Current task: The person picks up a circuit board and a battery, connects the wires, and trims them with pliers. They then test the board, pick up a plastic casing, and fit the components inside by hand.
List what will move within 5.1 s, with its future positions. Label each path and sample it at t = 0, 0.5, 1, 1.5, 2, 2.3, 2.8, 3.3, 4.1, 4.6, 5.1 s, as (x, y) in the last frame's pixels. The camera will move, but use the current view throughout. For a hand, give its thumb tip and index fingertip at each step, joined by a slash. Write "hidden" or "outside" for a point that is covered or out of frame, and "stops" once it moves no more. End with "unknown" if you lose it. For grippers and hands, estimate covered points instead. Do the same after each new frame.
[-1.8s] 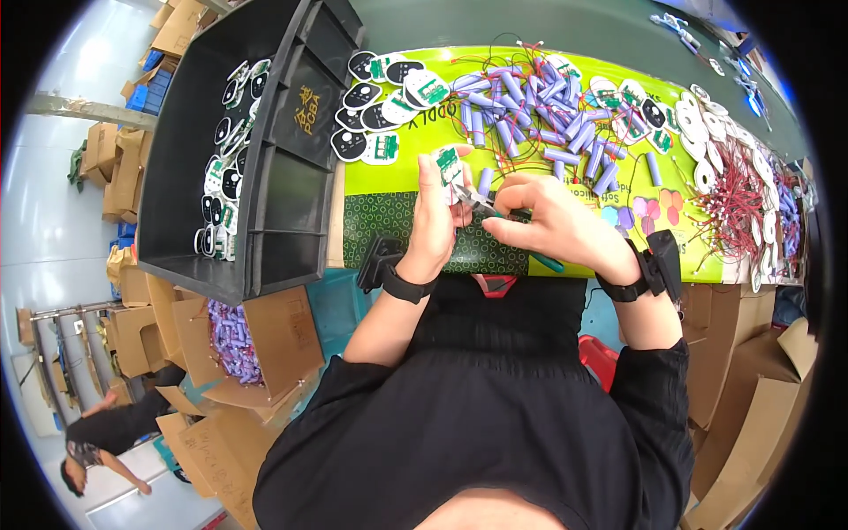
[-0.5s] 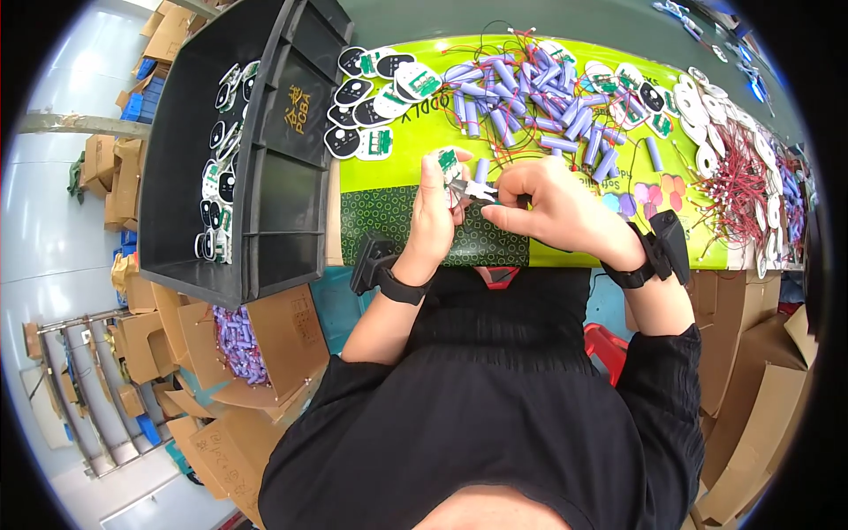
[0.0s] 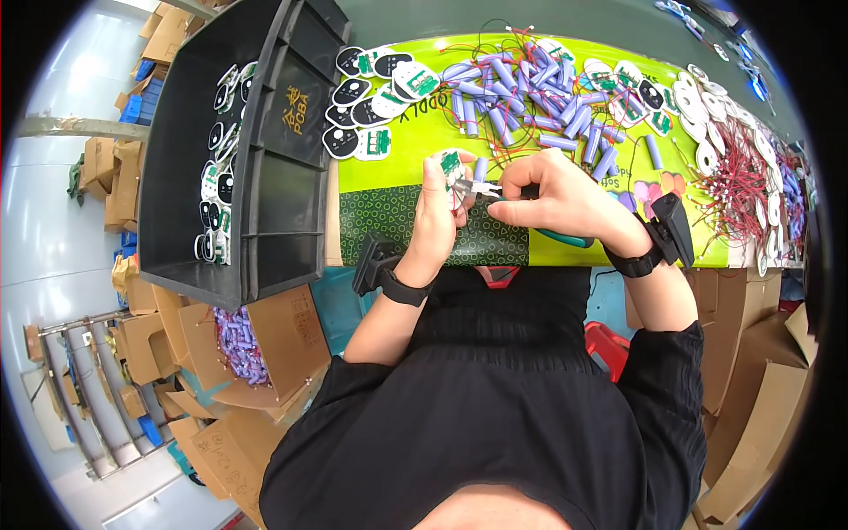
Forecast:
green-handled pliers: (510, 197) (511, 198) (508, 200) (530, 200) (512, 182) (529, 188) (510, 203) (513, 205) (507, 202) stops
white oval circuit board: (452, 168) (454, 168) (458, 169) (458, 160) (448, 156) (428, 148) (438, 158) (443, 162) (445, 169) stops
purple battery with wires: hidden hidden hidden (452, 226) (441, 218) (440, 210) (458, 218) (463, 215) stops
left hand: (421, 157)/(469, 158) (430, 158)/(467, 165) (426, 148)/(478, 164) (426, 133)/(477, 153) (413, 120)/(473, 147) (392, 116)/(457, 133) (401, 132)/(460, 140) (405, 137)/(460, 144) (410, 150)/(459, 158) (422, 153)/(466, 161) (428, 155)/(460, 163)
right hand: (502, 214)/(530, 210) (501, 215)/(529, 212) (499, 212)/(527, 205) (497, 188)/(521, 195) (488, 179)/(520, 176) (488, 173)/(520, 176) (481, 193)/(514, 188) (482, 196)/(515, 191) (488, 207)/(499, 190) (495, 206)/(508, 189) (496, 207)/(505, 189)

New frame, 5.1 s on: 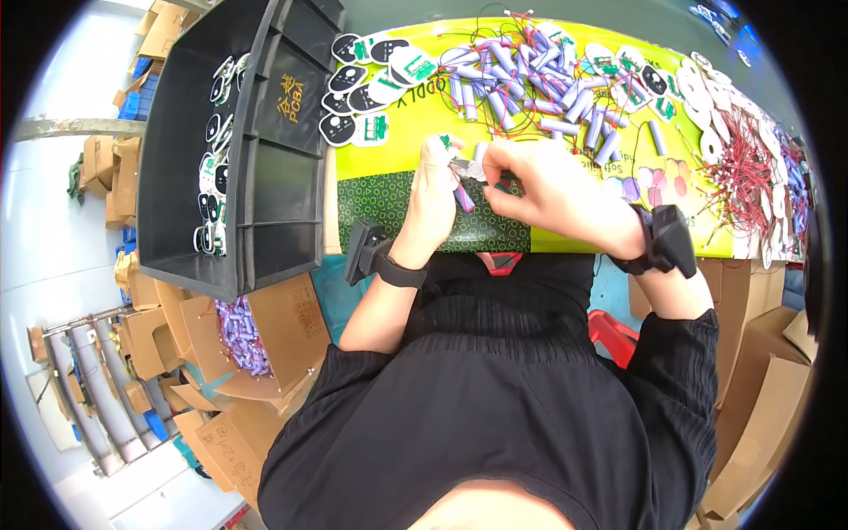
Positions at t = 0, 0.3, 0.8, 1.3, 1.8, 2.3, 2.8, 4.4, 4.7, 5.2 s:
green-handled pliers: (504, 183) (522, 186) (538, 181) stops
white oval circuit board: (448, 151) (434, 156) (428, 152) (432, 158) (452, 154) (474, 154) (441, 131) hidden hidden hidden
purple battery with wires: (464, 197) (466, 196) (466, 203) (463, 221) (474, 240) (489, 268) (578, 214) hidden (705, 136) (688, 130)
left hand: (426, 140)/(459, 148) (397, 139)/(452, 136) (402, 138)/(434, 128) (398, 143)/(444, 139) (409, 137)/(468, 140) (444, 137)/(486, 140) (398, 97)/(462, 98) (457, 181)/(454, 162) (440, 166)/(435, 148) (369, 131)/(336, 111)
right hand: (496, 192)/(505, 174) (513, 198)/(522, 177) (447, 182)/(451, 173) (454, 163)/(444, 176) (462, 199)/(462, 202) (522, 181)/(506, 199) (579, 195)/(561, 200) (683, 140)/(670, 133) (689, 121)/(684, 100) (667, 242)/(662, 208)

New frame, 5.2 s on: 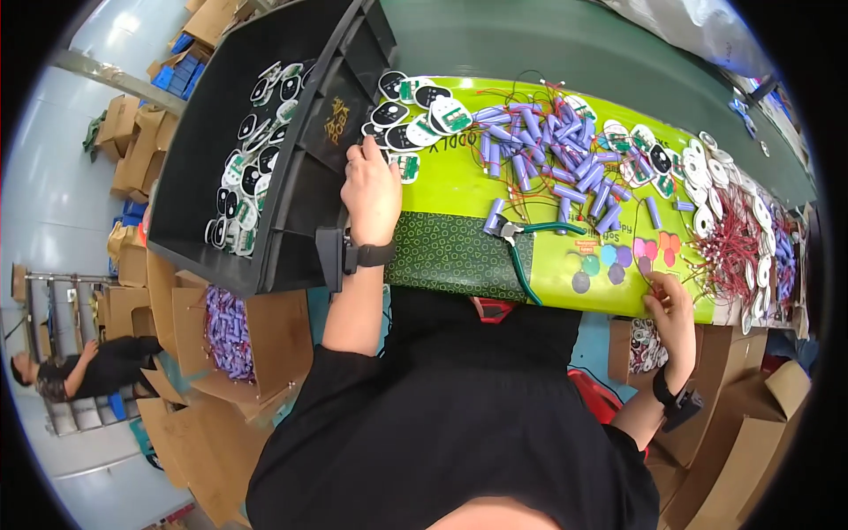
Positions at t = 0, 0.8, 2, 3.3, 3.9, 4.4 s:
white oval circuit board: (404, 167) (420, 175) (464, 215) (482, 216) (478, 214) (477, 211)
left hand: (394, 168)/(368, 142) (413, 186)/(416, 153) (468, 227)/(464, 195) (475, 232)/(479, 208) (469, 230)/(471, 207) (470, 227)/(472, 205)
right hand: (650, 304)/(648, 272) (576, 228)/(574, 191) (504, 233)/(508, 227) (498, 234)/(501, 234) (497, 232)/(494, 233) (492, 227)/(491, 228)

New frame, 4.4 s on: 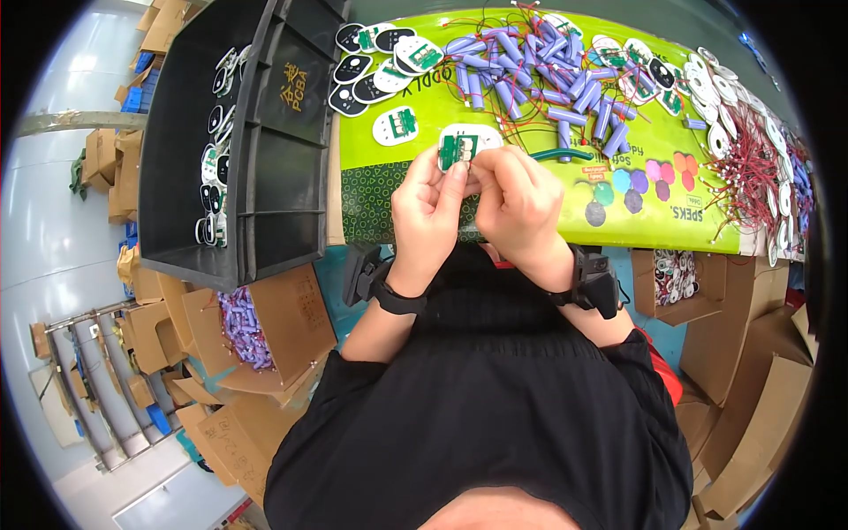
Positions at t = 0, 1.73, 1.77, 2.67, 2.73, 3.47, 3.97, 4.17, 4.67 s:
white oval circuit board: (468, 148) (375, 122) (381, 120) (418, 129) (417, 128) (516, 131) (505, 136) hidden hidden
purple battery with wires: hidden (424, 162) (432, 160) (441, 169) (443, 169) (452, 177) (434, 168) (468, 174) (476, 176)
white casing with green ring board: hidden hidden hidden hidden hidden (740, 199) (670, 213) stops
white plastic casing with wires: hidden hidden hidden hidden hidden (724, 138) (675, 143) stops
left hand: (462, 167)/(461, 143) (352, 130)/(374, 113) (357, 128)/(378, 113) (409, 130)/(416, 121) (409, 130)/(415, 122) (536, 173)/(529, 130) (538, 153)/(530, 135) (581, 170)/(568, 148) (582, 149)/(572, 135)
right hand: (487, 163)/(485, 164) (723, 144)/(725, 134) (727, 140)/(729, 132) (765, 118)/(765, 122) (775, 107)/(773, 108) (619, 128)/(608, 108) (665, 178)/(669, 164) (644, 174)/(653, 161) (684, 182)/(684, 176)

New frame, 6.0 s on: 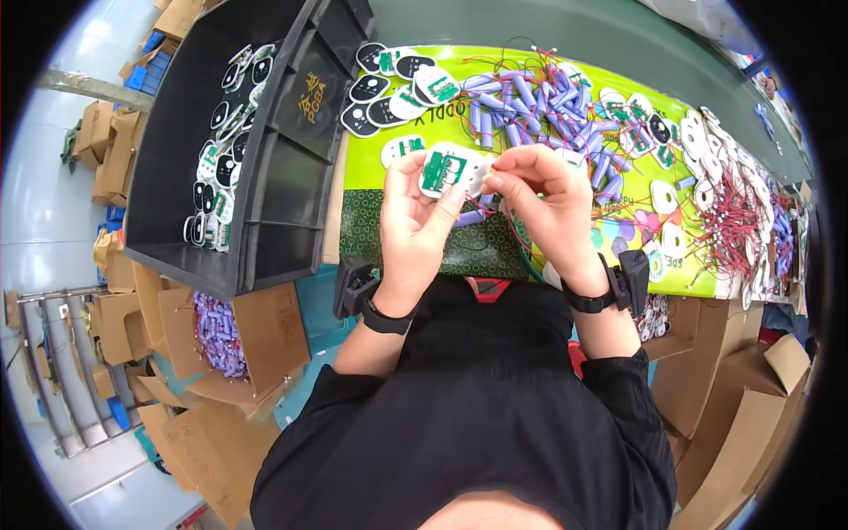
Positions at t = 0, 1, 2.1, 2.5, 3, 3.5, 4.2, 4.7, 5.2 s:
white oval circuit board: (453, 172) (463, 188) (466, 194) (466, 198) (471, 198) (477, 201) outside outside (642, 44)
purple battery with wires: (469, 217) (481, 218) (480, 222) (487, 221) (488, 222) (490, 225) (487, 80) (549, 6) (576, 1)
white LED casing with red wires: (554, 274) hidden (528, 291) (521, 291) (526, 292) (541, 265) (571, 208) (490, 41) outside
left hand: (460, 188)/(433, 151) (466, 188)/(458, 176) (457, 192)/(461, 184) (473, 201)/(460, 185) (471, 205)/(461, 190) (481, 202)/(474, 185) (547, 205)/(560, 159) (444, 51)/(469, 58) (412, 171)/(386, 139)
right hand: (495, 176)/(496, 166) (491, 198)/(492, 192) (492, 201)/(495, 197) (493, 201)/(496, 196) (496, 199)/(498, 196) (504, 200)/(498, 196) outside outside (591, 54)/(593, 55)

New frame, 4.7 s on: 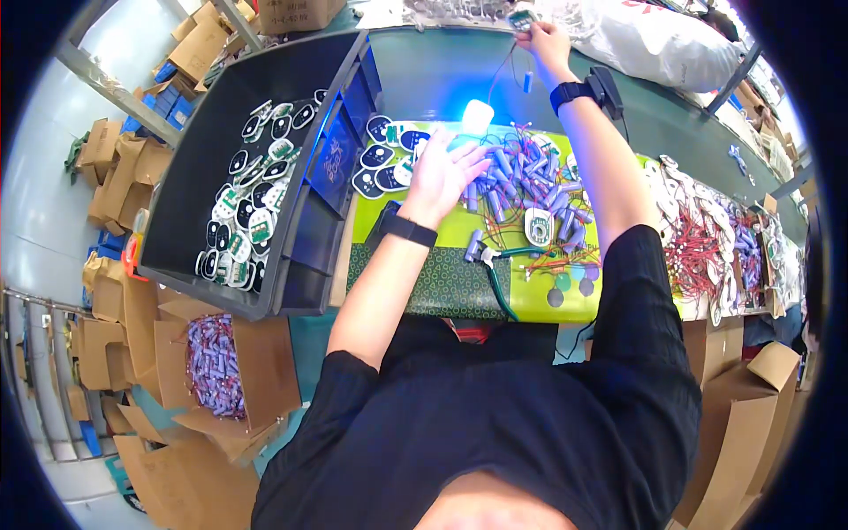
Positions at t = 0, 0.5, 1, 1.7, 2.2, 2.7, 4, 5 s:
white oval circuit board: (522, 20) (602, 110) (602, 110) (602, 110) hidden hidden hidden hidden
purple battery with wires: (527, 82) (549, 77) hidden hidden hidden hidden hidden hidden
white LED casing with red wires: (477, 117) (508, 65) hidden hidden hidden hidden hidden hidden
left hand: (441, 128)/(459, 133) (410, 229)/(390, 201) (454, 261)/(448, 229) (476, 250)/(479, 246) (571, 275)/(566, 246) (549, 244)/(548, 245) (557, 266)/(559, 253) (413, 225)/(386, 203)
right hand: (529, 25)/(525, 27) (560, 124)/(563, 124) (540, 275)/(548, 257) (582, 262)/(584, 257) (577, 271)/(581, 267) (591, 253)/(590, 252) (567, 270)/(568, 263) (566, 242)/(575, 237)

